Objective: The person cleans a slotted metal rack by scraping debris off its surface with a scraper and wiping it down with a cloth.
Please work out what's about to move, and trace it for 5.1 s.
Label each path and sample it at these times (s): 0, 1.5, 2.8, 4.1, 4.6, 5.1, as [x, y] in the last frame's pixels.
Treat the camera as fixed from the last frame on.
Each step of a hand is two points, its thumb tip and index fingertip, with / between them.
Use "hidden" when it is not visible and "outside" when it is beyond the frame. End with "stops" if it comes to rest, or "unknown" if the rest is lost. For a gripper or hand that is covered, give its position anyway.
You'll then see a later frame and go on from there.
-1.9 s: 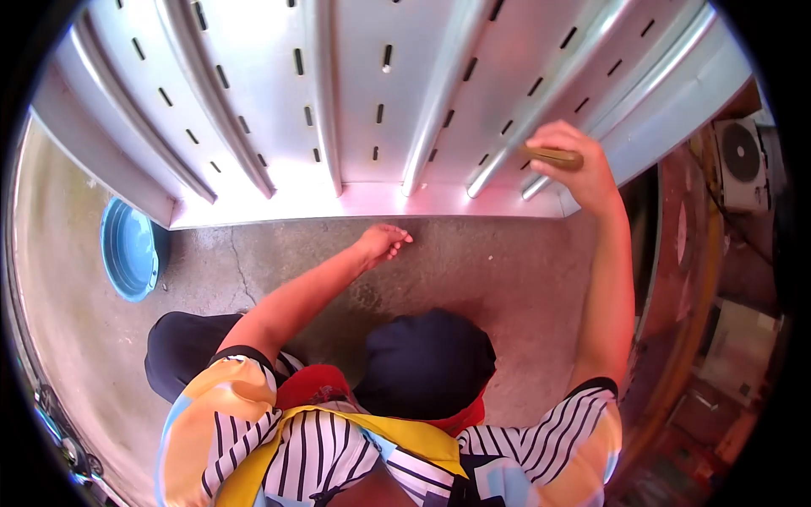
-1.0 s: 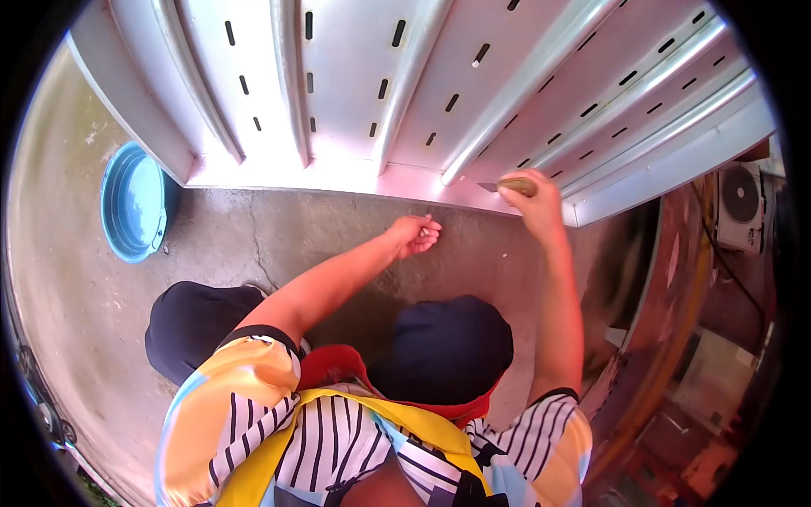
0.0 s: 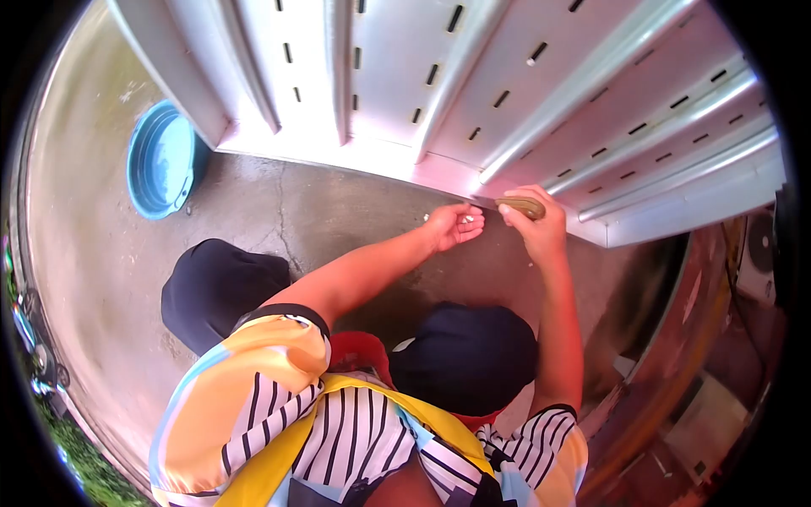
wooden-handled scraper: [509, 204] [469, 184] [467, 253] [506, 313] [501, 300] [513, 303]
left hand: [467, 206]/[477, 211] [96, 110]/[109, 94] [376, 240]/[384, 230] [448, 229]/[449, 226] [500, 270]/[500, 268] [473, 284]/[467, 283]
right hand: [506, 206]/[509, 197] [409, 192]/[405, 173] [474, 269]/[483, 251] [530, 331]/[529, 331] [527, 311]/[527, 309] [542, 312]/[541, 307]

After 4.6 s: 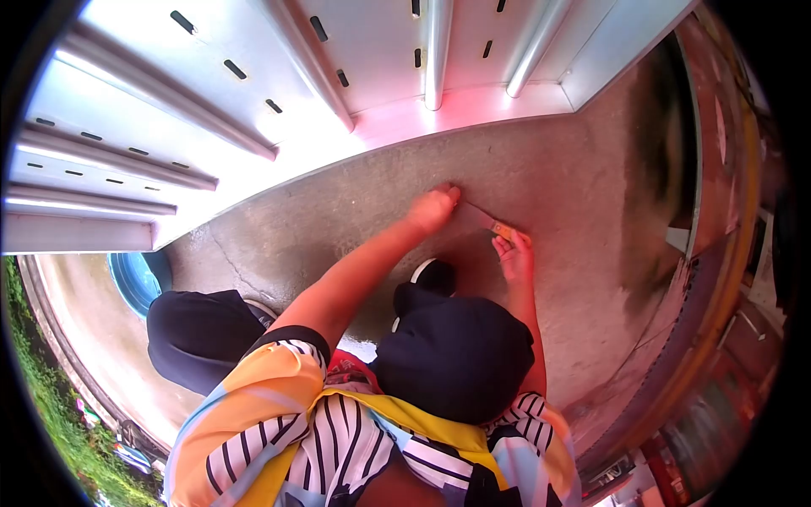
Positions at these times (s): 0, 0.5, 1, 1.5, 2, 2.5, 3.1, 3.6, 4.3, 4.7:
wooden-handled scraper: [494, 224] [499, 227] [302, 195] [204, 250] [116, 239] stops
blue plastic basin: [138, 279] [138, 279] [138, 279] [138, 279] [138, 279] [146, 287] [145, 307] stops
left hand: [451, 203]/[452, 199] [403, 244]/[399, 244] [103, 288]/[102, 289] [102, 209]/[100, 205] [112, 291]/[103, 296] [147, 321]/[140, 316] [107, 243]/[100, 235] [117, 255]/[118, 254] unknown
right hand: [514, 232]/[514, 230] [518, 234]/[515, 227] [221, 268]/[206, 258] [146, 307]/[138, 299] [86, 304]/[76, 304] [88, 299]/[77, 297] [169, 302]/[160, 291] [184, 287]/[170, 272] [279, 324]/[286, 288] unknown

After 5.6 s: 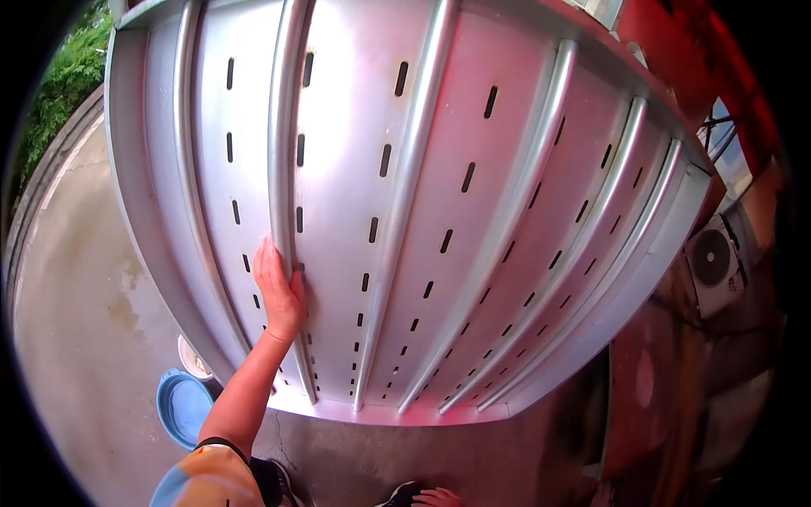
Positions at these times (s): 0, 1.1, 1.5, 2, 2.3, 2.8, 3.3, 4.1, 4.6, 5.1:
purple cloth: hidden outside hidden hidden hidden outside [356, 76] [156, 71] [175, 335] [439, 64]
left hand: [292, 273]/[274, 244] outside unknown
right hand: outside/[414, 500] outside unknown

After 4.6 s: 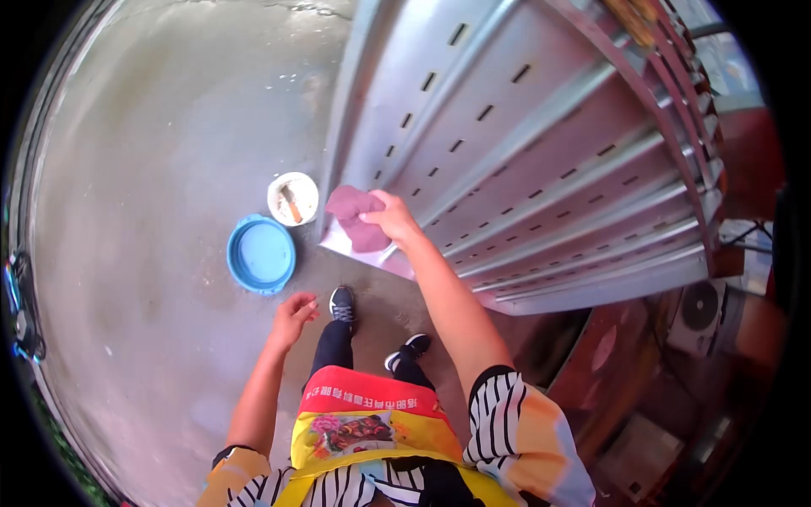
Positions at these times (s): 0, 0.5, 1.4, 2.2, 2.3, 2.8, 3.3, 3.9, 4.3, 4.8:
purple cloth: [359, 218] [630, 164] [472, 275] [500, 283] [555, 269] [469, 291] [518, 300] [586, 310] [565, 293] [585, 292]
left hand: [313, 305]/[313, 301] [407, 317]/[403, 304] [409, 229]/[416, 220] [428, 227]/[431, 218] [432, 227]/[433, 217] [444, 214]/[444, 213] [446, 217]/[446, 216] [444, 216]/[446, 216] [443, 215]/[445, 214] [443, 212]/[442, 210]
right hand: [361, 218]/[364, 198] [624, 163]/[655, 155] [478, 277]/[487, 266] [507, 291]/[517, 280] [554, 272]/[569, 270] [468, 296]/[476, 288] [591, 269]/[608, 274] [590, 315]/[601, 311] [564, 291]/[570, 293] [602, 291]/[614, 292]

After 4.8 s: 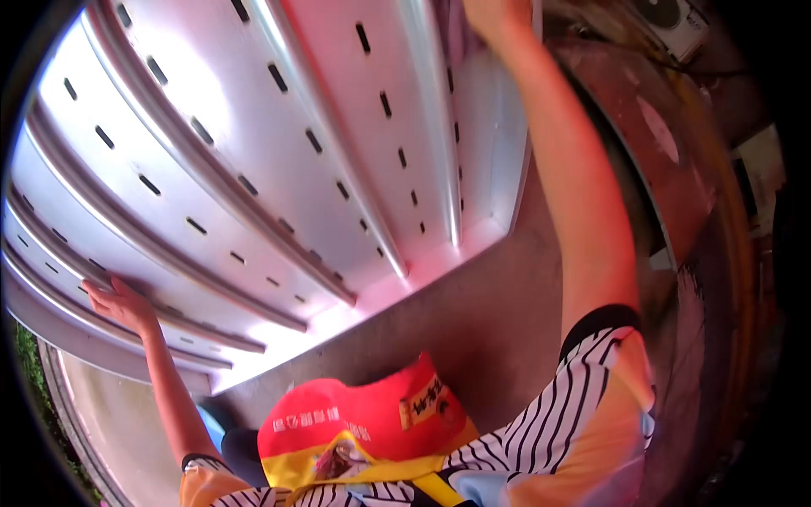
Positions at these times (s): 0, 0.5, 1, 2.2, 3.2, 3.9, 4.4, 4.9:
purple cloth: [459, 28] [485, 227] [485, 234] [431, 272] [440, 270] [438, 276] [434, 280] [414, 293]
right hand: outside [485, 237]/[491, 220] [492, 240]/[486, 221] [440, 277]/[430, 257] [455, 279]/[443, 264] [443, 270]/[438, 255] [444, 278]/[439, 261] [424, 294]/[416, 272]

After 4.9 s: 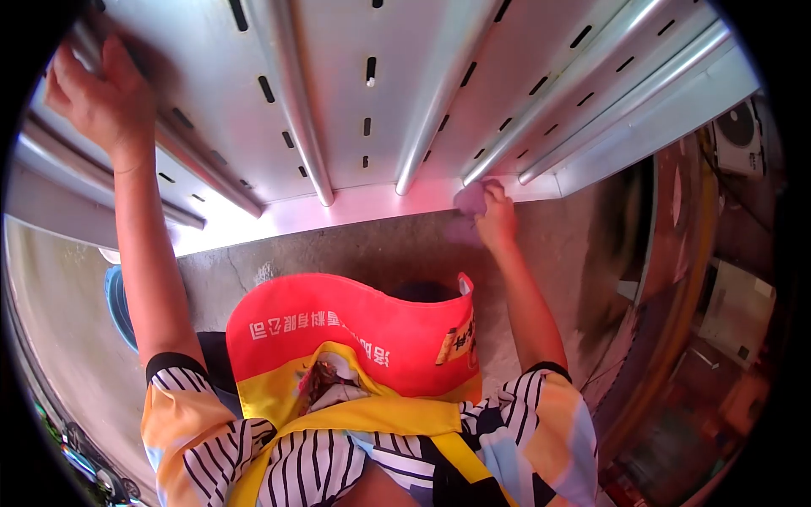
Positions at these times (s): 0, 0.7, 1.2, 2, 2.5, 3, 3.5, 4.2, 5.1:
purple cloth: [470, 209] [443, 196] [430, 188] [485, 4] [425, 206] [433, 203] [501, 191] [500, 190] [451, 199]
right hand: [480, 215]/[482, 189] [452, 205]/[451, 180] [442, 198]/[439, 175] [485, 11]/outside [454, 183]/[431, 164] [462, 209]/[452, 189] [512, 198]/[517, 179] [511, 197]/[516, 178] [463, 202]/[464, 184]

